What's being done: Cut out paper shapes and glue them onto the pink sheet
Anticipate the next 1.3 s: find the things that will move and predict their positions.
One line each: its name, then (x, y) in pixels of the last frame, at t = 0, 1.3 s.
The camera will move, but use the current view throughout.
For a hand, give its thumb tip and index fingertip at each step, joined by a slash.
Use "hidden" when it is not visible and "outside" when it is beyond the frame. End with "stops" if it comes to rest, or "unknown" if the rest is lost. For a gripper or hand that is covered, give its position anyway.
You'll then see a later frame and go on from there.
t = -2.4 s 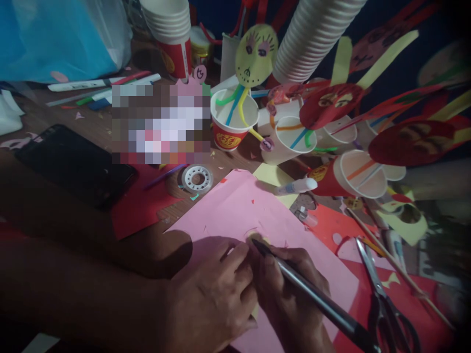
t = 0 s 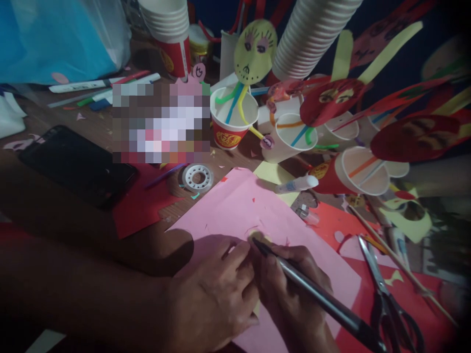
right hand: (267, 256)/(273, 257) (287, 251)/(287, 248)

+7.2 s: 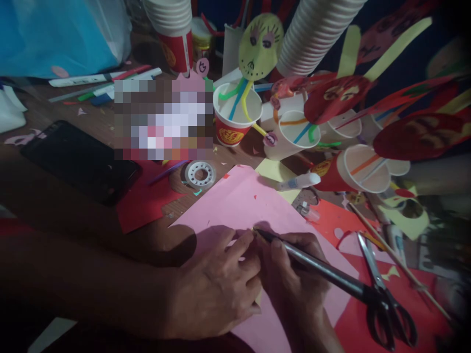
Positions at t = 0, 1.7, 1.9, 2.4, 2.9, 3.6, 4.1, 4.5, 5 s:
black and silver marker pen: (313, 264) hidden (314, 266) (315, 265) (316, 265) (320, 266) (319, 265) (321, 265) (385, 291)

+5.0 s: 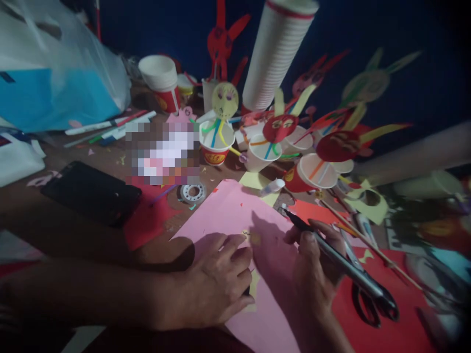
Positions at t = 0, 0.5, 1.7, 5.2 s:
black and silver marker pen: (337, 261) (350, 344) (298, 330) hidden
left hand: (257, 303)/(247, 274) (254, 304)/(250, 276) (221, 296)/(231, 271) (238, 288)/(241, 271)
right hand: (308, 232)/(312, 226) (322, 306)/(319, 280) (299, 323)/(282, 294) unknown

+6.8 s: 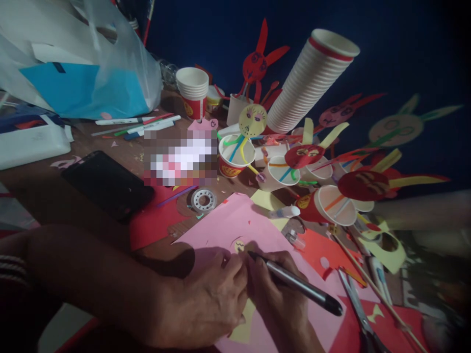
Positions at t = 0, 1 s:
black and silver marker pen: (292, 280) (302, 281)

